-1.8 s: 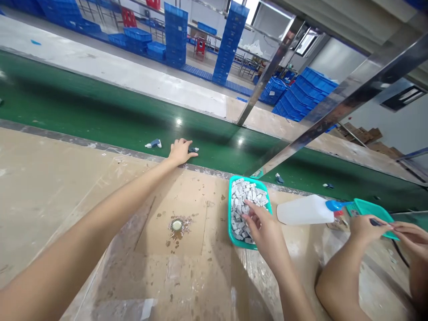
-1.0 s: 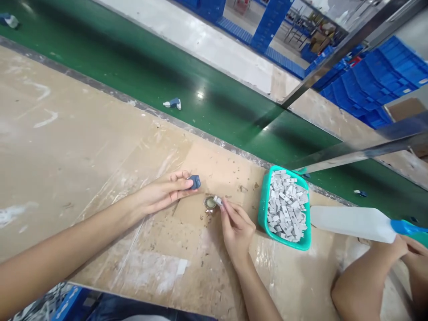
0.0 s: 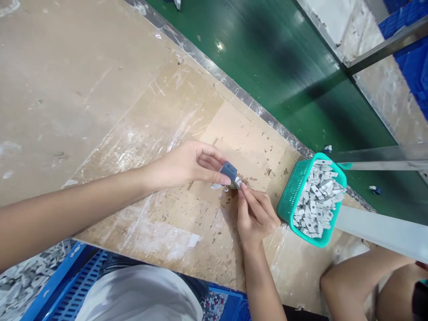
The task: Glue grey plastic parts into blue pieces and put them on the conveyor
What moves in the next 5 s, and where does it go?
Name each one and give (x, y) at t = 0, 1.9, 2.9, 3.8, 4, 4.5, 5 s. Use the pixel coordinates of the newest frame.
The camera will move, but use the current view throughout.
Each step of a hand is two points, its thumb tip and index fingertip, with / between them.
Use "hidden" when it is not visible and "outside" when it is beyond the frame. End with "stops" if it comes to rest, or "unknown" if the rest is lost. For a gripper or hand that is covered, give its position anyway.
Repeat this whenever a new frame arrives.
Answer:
blue plastic piece: (229, 173) (205, 132) (203, 28) stops
small grey plastic part: (238, 182) (214, 138) (200, 35) stops
blue plastic piece: (328, 149) (328, 149) (316, 100) (228, 169) (222, 166) (216, 167) (225, 195)
small grey plastic part: hidden hidden hidden (247, 185) (238, 181) (228, 182) (242, 196)
left hand: (231, 184)/(231, 170) (242, 141)/(231, 128) (285, 111)/(285, 106) (230, 177)/(231, 166) (229, 176)/(230, 165) (228, 177)/(229, 168) (230, 211)/(234, 194)
right hand: (242, 195)/(243, 187) (321, 206)/(321, 189) (308, 196)/(310, 194) (246, 195)/(250, 184) (243, 194)/(245, 185) (238, 194)/(238, 185) (253, 205)/(255, 200)

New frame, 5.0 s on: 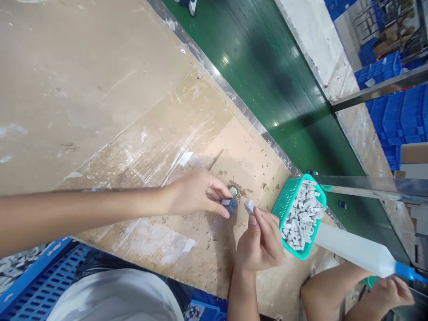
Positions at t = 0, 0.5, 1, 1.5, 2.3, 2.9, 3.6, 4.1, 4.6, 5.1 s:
blue plastic piece: (231, 204) (232, 211) (248, 206) (252, 205) (277, 87) (254, 58) stops
small grey plastic part: (249, 207) (240, 211) (260, 206) (261, 204) (280, 96) (251, 59) stops
blue plastic piece: hidden (317, 158) (317, 158) (317, 158) (317, 158) (310, 129) (262, 183) (236, 165) (236, 168) (235, 200)
small grey plastic part: hidden hidden hidden hidden hidden hidden (247, 197) (238, 191) (235, 191) (254, 206)
left hand: (233, 219)/(236, 204) (235, 226)/(241, 212) (241, 200)/(242, 204) (239, 196)/(236, 197) (278, 81)/(256, 80) (285, 127)/(281, 121) (248, 185)/(243, 167) (241, 177)/(242, 162) (240, 180)/(241, 170) (240, 213)/(242, 201)
right hand: (252, 216)/(256, 211) (245, 222)/(247, 215) (250, 210)/(248, 195) (252, 203)/(246, 199) (293, 210)/(288, 212) (301, 213)/(300, 213) (265, 214)/(266, 204) (238, 205)/(245, 196) (236, 204)/(240, 194) (257, 214)/(265, 208)

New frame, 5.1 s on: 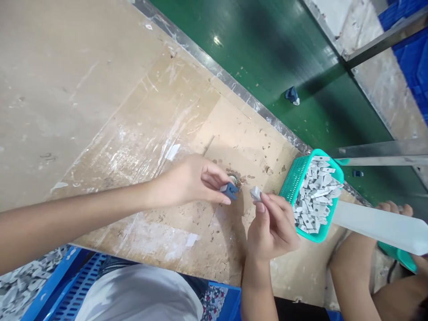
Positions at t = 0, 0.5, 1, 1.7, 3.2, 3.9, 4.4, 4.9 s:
blue plastic piece: (231, 190) (235, 205) (227, 198) (211, 191) (225, 60) stops
small grey plastic part: (255, 193) (237, 204) (233, 197) (213, 185) (216, 57) stops
blue plastic piece: (292, 95) (292, 95) (292, 95) (292, 95) (240, 6) (248, 157) (235, 151) (221, 151)
small grey plastic part: hidden hidden hidden hidden hidden (264, 205) (240, 180) (236, 179)
left hand: (235, 204)/(238, 190) (239, 222)/(247, 205) (240, 211)/(243, 204) (243, 203)/(243, 200) (257, 20)/(222, 46) (261, 160)/(256, 155) (238, 159)/(239, 147) (228, 160)/(240, 143)
right hand: (258, 201)/(264, 194) (250, 213)/(253, 206) (252, 215)/(245, 198) (258, 205)/(250, 196) (321, 191)/(315, 186) (267, 214)/(262, 196) (244, 195)/(249, 186) (237, 193)/(237, 184)

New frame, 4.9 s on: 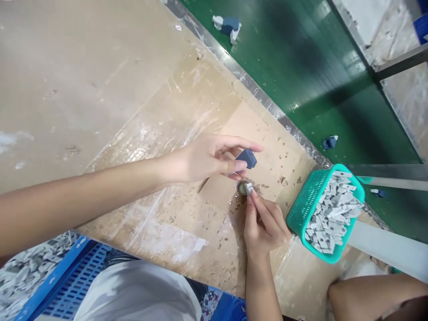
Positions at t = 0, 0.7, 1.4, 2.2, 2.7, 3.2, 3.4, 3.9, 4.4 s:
blue plastic piece: (246, 160) (251, 176) (256, 213) (254, 204) (251, 200) (296, 99) (291, 86) (272, 68) (272, 68)
small grey plastic part: (249, 187) (252, 190) (264, 215) (268, 203) (268, 200) (299, 108) (294, 96) (265, 66) (265, 66)
blue plastic piece: (330, 142) (330, 142) (330, 142) (330, 142) (330, 142) (330, 142) (330, 142) (236, 50) (215, 159)
small grey plastic part: hidden hidden hidden hidden hidden hidden hidden (391, 250) (265, 193)
left hand: (249, 169)/(263, 152) (254, 190)/(255, 178) (258, 230)/(262, 212) (269, 202)/(266, 208) (267, 201)/(268, 205) (306, 107)/(299, 101) (310, 86)/(300, 79) (281, 57)/(276, 49) (252, 163)/(259, 162)
right hand: (249, 201)/(253, 193) (252, 202)/(256, 195) (274, 223)/(280, 218) (283, 214)/(281, 198) (291, 214)/(280, 205) (355, 219)/(358, 210) (341, 213)/(344, 210) (367, 242)/(357, 230) (260, 208)/(270, 198)

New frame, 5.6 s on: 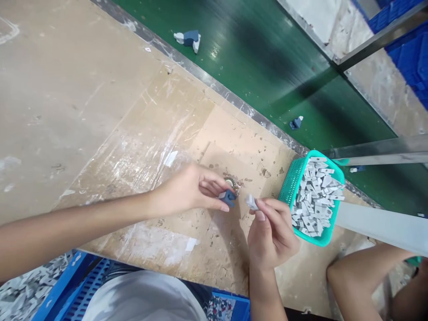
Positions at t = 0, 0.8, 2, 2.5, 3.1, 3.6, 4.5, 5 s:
blue plastic piece: (229, 198) (228, 201) (271, 27) outside outside outside hidden hidden
small grey plastic part: (252, 202) (231, 198) (264, 37) outside outside outside hidden hidden
blue plastic piece: (296, 123) (296, 123) (296, 123) (307, 61) (344, 158) (238, 164) (218, 161) (232, 191)
small grey plastic part: hidden hidden hidden hidden (328, 233) (242, 189) (228, 184) (256, 196)
left hand: (233, 214)/(234, 194) (232, 216)/(235, 198) (230, 41)/(211, 37) (251, 79)/(246, 78) (260, 142)/(261, 136) (233, 157)/(235, 154) (231, 163)/(229, 152) (238, 206)/(240, 188)
right hand: (259, 210)/(261, 201) (241, 217)/(241, 200) (315, 183)/(317, 177) (318, 180)/(308, 177) (338, 238)/(320, 226) (242, 199)/(247, 187) (234, 197)/(232, 187) (261, 206)/(265, 200)

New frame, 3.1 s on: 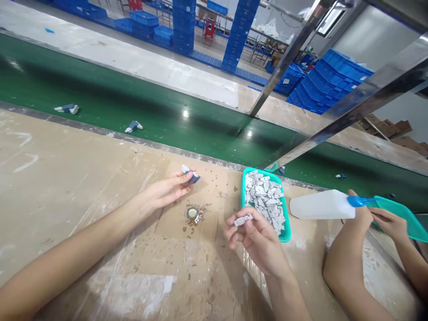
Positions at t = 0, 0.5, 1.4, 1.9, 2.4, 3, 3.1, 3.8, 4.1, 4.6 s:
blue plastic piece: (193, 177) (154, 193) (135, 200) (165, 211) (172, 218) (171, 214) (172, 217) (185, 216) (175, 148) (116, 135)
small grey plastic part: (242, 219) (186, 211) (159, 211) (159, 207) (165, 213) (173, 212) (179, 214) (194, 212) (179, 152) (123, 135)
blue plastic piece: hidden hidden (206, 154) (206, 154) (206, 154) (206, 154) (206, 154) (206, 154) (206, 154) (197, 143)
left hand: (194, 176)/(194, 173) (178, 190)/(180, 188) (174, 194)/(177, 188) (186, 222)/(189, 210) (188, 233)/(193, 220) (189, 226)/(191, 217) (189, 221)/(192, 220) (192, 212)/(197, 214) (180, 150)/(174, 147) (197, 143)/(192, 136)
right hand: (245, 219)/(236, 216) (201, 220)/(201, 209) (197, 221)/(189, 213) (208, 218)/(201, 211) (203, 226)/(193, 219) (198, 228)/(187, 215) (195, 223)/(186, 214) (198, 213)/(191, 207) (257, 195)/(253, 186) (261, 194)/(257, 188)

